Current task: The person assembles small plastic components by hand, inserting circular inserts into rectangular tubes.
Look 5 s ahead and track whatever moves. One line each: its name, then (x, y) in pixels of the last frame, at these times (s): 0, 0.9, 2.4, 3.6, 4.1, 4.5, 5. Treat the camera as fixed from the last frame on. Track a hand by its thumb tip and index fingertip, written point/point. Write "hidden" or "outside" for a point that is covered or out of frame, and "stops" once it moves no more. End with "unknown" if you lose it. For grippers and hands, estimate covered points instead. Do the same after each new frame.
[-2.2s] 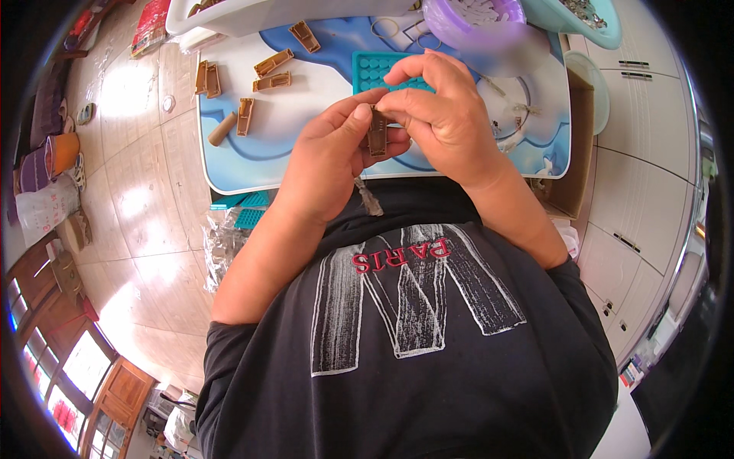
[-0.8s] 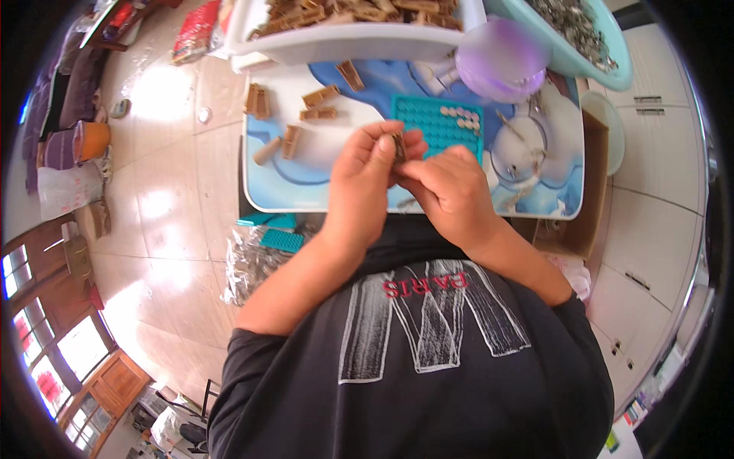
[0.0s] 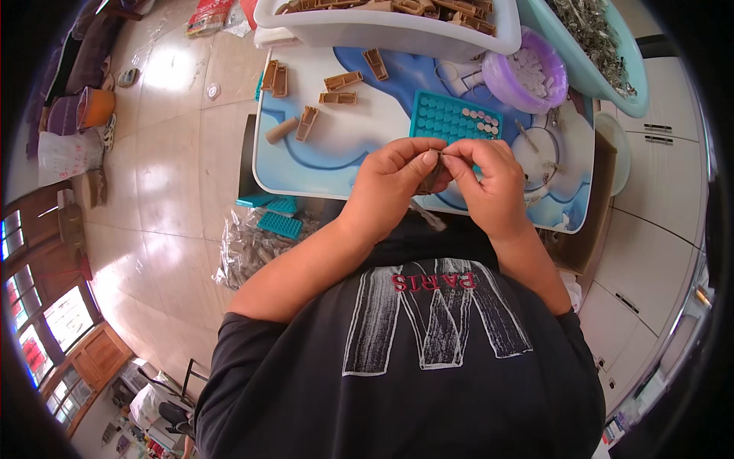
brown plastic half shell: (432, 172) (404, 155) (407, 160) (408, 158) (408, 160) stops
wire LED light string: (429, 217) (422, 204) (405, 201) (401, 204) (408, 205) (414, 206) (415, 209)
left hand: (429, 151)/(442, 144) (394, 139)/(407, 135) (399, 141)/(411, 138) (399, 141)/(412, 136) (402, 141)/(417, 139) (402, 143)/(417, 140) (396, 139)/(413, 140)
right hand: (450, 159)/(455, 155) (475, 115)/(478, 110) (417, 145)/(426, 142) (482, 119)/(489, 119) (418, 148)/(426, 144) (416, 149)/(423, 145) (416, 149)/(414, 141)

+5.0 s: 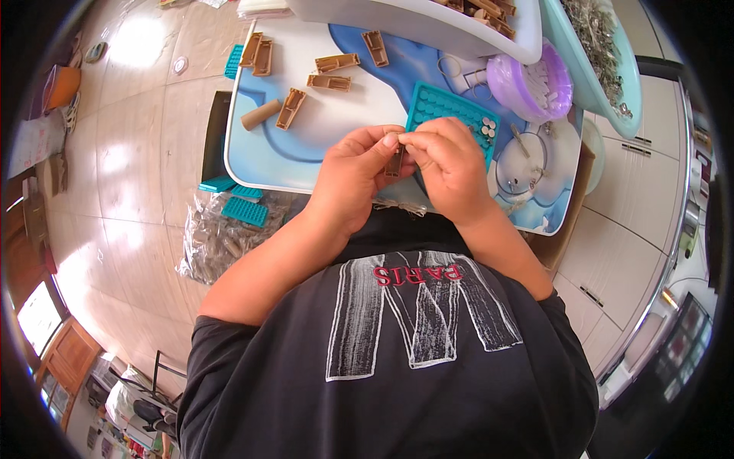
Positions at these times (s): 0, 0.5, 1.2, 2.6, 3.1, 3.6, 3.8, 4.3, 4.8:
brown plastic half shell: (395, 158) (391, 164) (393, 152) (417, 165) (441, 168) (451, 160) (441, 159) (449, 165) (466, 164)
brown plastic half shell: (263, 57) (263, 57) (414, 113) (425, 163) (445, 163) (453, 157) (443, 158) (450, 165) (466, 160)
wire LED light string: (404, 208) (409, 207) (404, 214) (423, 216) (432, 215) (441, 214) (419, 224) (422, 223) hidden
left hand: (389, 131)/(404, 133) (393, 126)/(407, 134) (388, 128)/(407, 133) (417, 138)/(436, 138) (441, 180)/(436, 137) (452, 169)/(449, 159) (435, 147)/(454, 153) (439, 149)/(459, 164) (449, 156)/(446, 130)
right hand: (412, 145)/(411, 137) (275, 79)/(267, 45) (405, 117)/(412, 97) (416, 190)/(448, 115) (450, 172)/(449, 143) (469, 152)/(451, 144) (487, 144)/(464, 135) (471, 158)/(460, 141) (460, 173)/(465, 150)

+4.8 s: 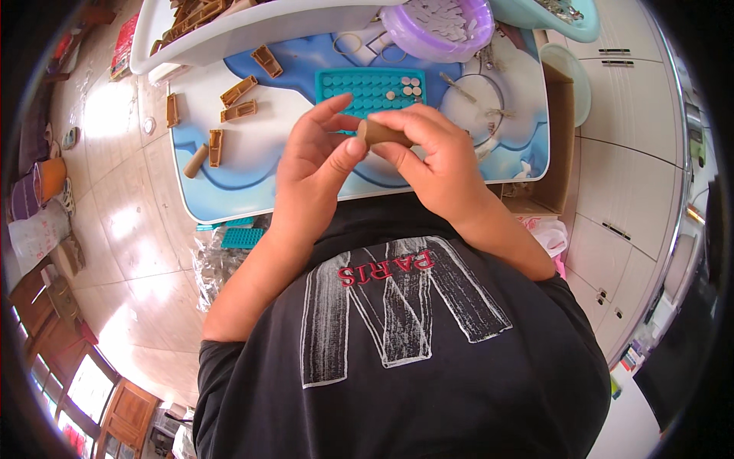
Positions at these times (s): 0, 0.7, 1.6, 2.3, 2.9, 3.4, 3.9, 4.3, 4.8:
brown plastic half shell: (384, 137) (360, 142) (345, 155) (354, 151) (359, 152) (366, 154) stops
brown plastic half shell: (384, 132) (360, 137) (345, 153) (355, 149) (361, 152) (369, 154) stops
wire LED light string: hidden hidden (349, 205) (362, 207) (361, 205) (368, 208) (370, 211) stops
small white plastic tab: hidden hidden hidden outside (368, 136) (374, 138) (377, 138) (380, 140) (383, 142)
left hand: (356, 136)/(354, 111) (346, 148)/(354, 122) (324, 130)/(357, 119) (332, 131)/(362, 121) (337, 129)/(368, 125) (348, 129)/(381, 125) (351, 129)/(385, 124) (355, 130)/(387, 126) (352, 129)/(381, 131)
right hand: (380, 148)/(379, 122) (390, 135)/(373, 126) (429, 7)/(429, 7) (460, 5)/outside (382, 134)/(387, 125) (384, 138)/(391, 129) (387, 138)/(395, 130) (384, 135)/(393, 132) (390, 135)/(390, 123)

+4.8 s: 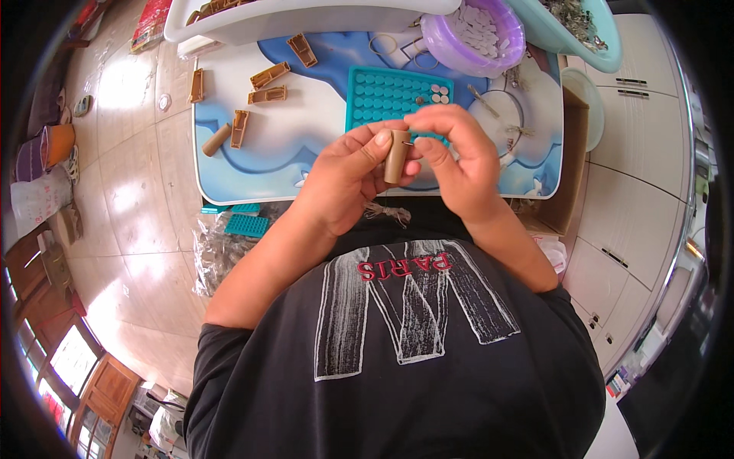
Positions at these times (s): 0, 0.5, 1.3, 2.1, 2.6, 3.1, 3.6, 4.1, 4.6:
brown plastic half shell: (396, 157) (399, 161) (551, 136) hidden hidden hidden hidden hidden hidden
brown plastic half shell: (398, 157) (401, 161) (552, 133) hidden hidden hidden hidden hidden hidden
brown plastic half shell: (267, 95) (267, 95) hidden (277, 110) hidden hidden hidden hidden (378, 144)
wire LED light string: (518, 130) (518, 130) (518, 130) (509, 128) (535, 108) (410, 188) (366, 216) (409, 133) (362, 211)
small white plastic tab: (409, 143) (415, 147) (576, 133) hidden hidden hidden hidden hidden hidden
left hand: (382, 127)/(408, 133) (390, 131)/(411, 138) (315, 110)/(319, 88) (257, 79)/(283, 72) (396, 130)/(403, 119) (407, 128)/(415, 136) (406, 156)/(406, 157) (429, 180)/(427, 173) (357, 111)/(385, 107)
right hand: (418, 137)/(420, 126) (428, 147)/(433, 134) (580, 148)/(570, 128) (515, 155)/(518, 147) (544, 128)/(536, 123) (427, 160)/(423, 158) (423, 153)/(426, 145) (434, 124)/(445, 124) (401, 137)/(412, 133)

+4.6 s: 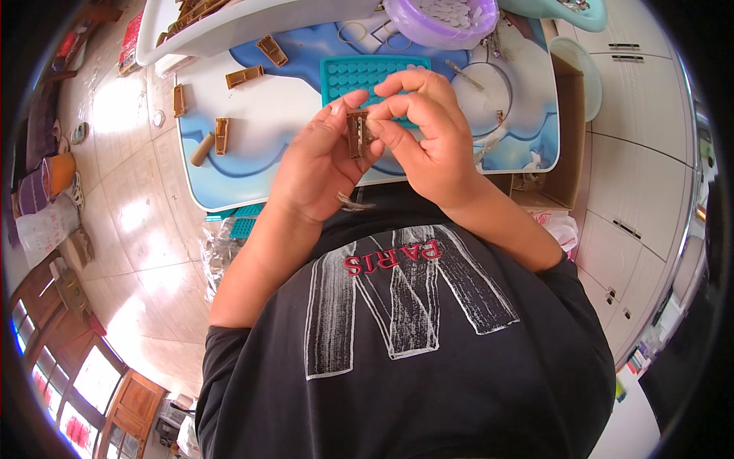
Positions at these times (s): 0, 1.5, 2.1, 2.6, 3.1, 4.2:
brown plastic half shell: (357, 133) (347, 116) (349, 118) (359, 128) (366, 138) (365, 128)
wire LED light string: (353, 203) (367, 174) (361, 165) (368, 173) (386, 180) (382, 175)
silver button battery: (397, 83) (397, 83) (397, 83) (397, 83) (396, 84) (368, 119)
left hand: (333, 103)/(361, 95) (333, 100)/(340, 88) (332, 103)/(348, 91) (343, 106)/(358, 97) (357, 120)/(373, 112) (353, 111)/(367, 106)
right hand: (377, 122)/(388, 118) (360, 154)/(376, 129) (364, 151)/(362, 136) (370, 139)/(372, 123) (405, 89)/(410, 82) (434, 88)/(439, 81)

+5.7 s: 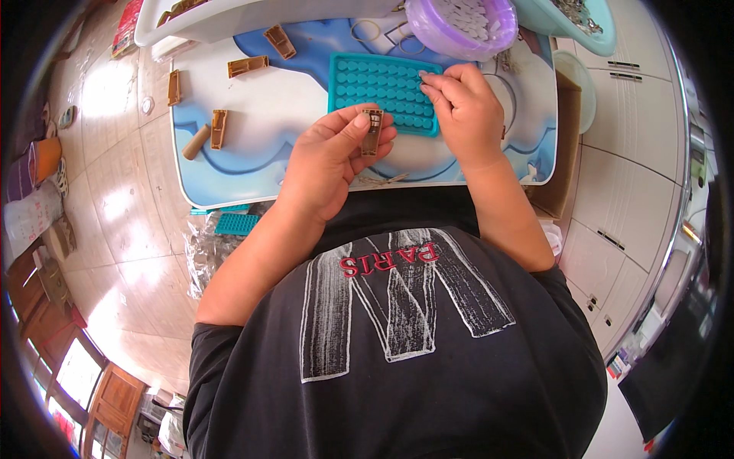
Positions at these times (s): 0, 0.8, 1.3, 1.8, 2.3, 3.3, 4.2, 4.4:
brown plastic half shell: (372, 132) (369, 135) (369, 134) (359, 137) (350, 152) (345, 141) (360, 148) (355, 143)
brown plastic half shell: (174, 87) (174, 87) (174, 87) (174, 87) (174, 87) (378, 103) (382, 130) (367, 143)
wire LED light string: (383, 179) (382, 183) (384, 181) (375, 181) (356, 191) (358, 189) stops
left hand: (360, 113)/(375, 108) (364, 115)/(379, 111) (362, 115)/(378, 111) (353, 114)/(372, 114) (337, 118)/(357, 120) (338, 115)/(357, 115) (357, 116)/(372, 118) (341, 106)/(374, 115)
right hand: (427, 88)/(430, 82) (380, 119)/(389, 115) (380, 119)/(387, 116) (375, 122)/(376, 115) (197, 86)/(189, 82) (371, 135)/(369, 74) (391, 159)/(391, 103) (377, 172)/(374, 113)

